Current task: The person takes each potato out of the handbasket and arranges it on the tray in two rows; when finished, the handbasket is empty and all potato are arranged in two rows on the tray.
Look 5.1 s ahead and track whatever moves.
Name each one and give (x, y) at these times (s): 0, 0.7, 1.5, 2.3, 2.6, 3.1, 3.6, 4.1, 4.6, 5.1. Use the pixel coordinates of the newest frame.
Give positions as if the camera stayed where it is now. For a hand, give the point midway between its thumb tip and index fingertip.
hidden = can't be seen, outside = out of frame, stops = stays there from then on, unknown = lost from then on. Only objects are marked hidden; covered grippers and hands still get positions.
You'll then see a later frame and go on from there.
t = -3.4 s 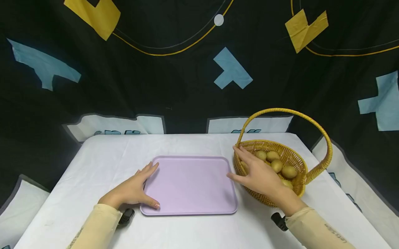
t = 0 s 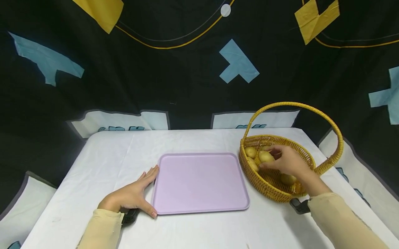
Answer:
oval yellow potato: (266, 158) (250, 152) (205, 157) (179, 166) (172, 163) stops
right hand: (256, 157) (242, 152) (197, 159) (171, 167) (165, 164) (162, 165) (163, 165) (169, 166) (197, 170) (224, 161)

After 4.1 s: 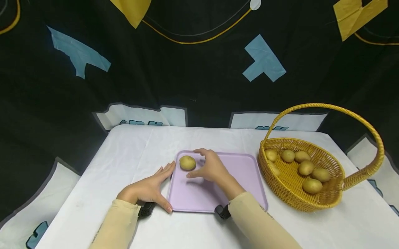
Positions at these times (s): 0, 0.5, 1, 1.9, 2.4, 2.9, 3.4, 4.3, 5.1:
elongated yellow potato: (273, 169) (273, 169) (273, 169) (273, 169) (273, 169) (273, 169) (272, 168) (272, 166) (272, 156)
right hand: (186, 163) (215, 170) (243, 163) (270, 162) (270, 168) (265, 167) (266, 171) (266, 169) (263, 156)

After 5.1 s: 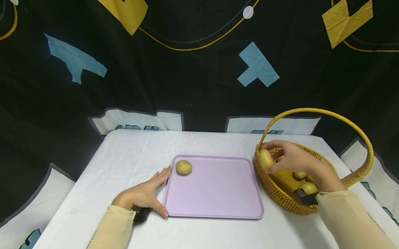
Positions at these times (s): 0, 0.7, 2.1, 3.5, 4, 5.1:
elongated yellow potato: (266, 160) (236, 163) (203, 171) stops
right hand: (258, 159) (229, 163) (197, 170) (196, 169) (200, 166) (220, 166)

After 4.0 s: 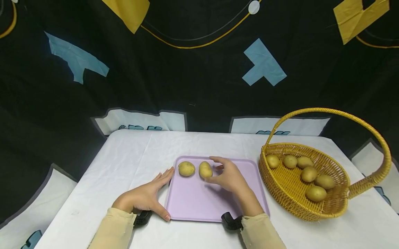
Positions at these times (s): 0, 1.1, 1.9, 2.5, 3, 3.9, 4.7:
right hand: (203, 168) (224, 168) (267, 163) (264, 162) (263, 166) (266, 160) (260, 155)

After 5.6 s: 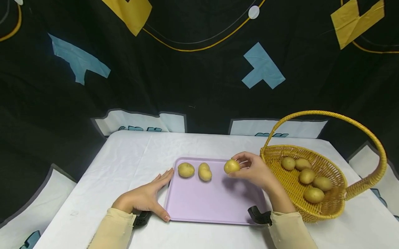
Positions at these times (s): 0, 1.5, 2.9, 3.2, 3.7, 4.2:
round yellow potato: (232, 167) (221, 172) stops
right hand: (226, 168) (215, 170) (220, 169) (223, 169) (243, 174) (269, 168)

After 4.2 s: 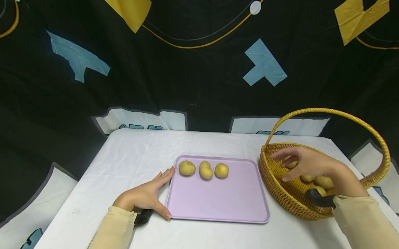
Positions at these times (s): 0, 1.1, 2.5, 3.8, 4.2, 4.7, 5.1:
small round greenish-yellow potato: (291, 163) (289, 161) (285, 153) (248, 160) (238, 166) (238, 171) (237, 172)
right hand: (270, 166) (282, 161) (275, 153) (241, 159) (230, 165) (231, 170) (230, 171)

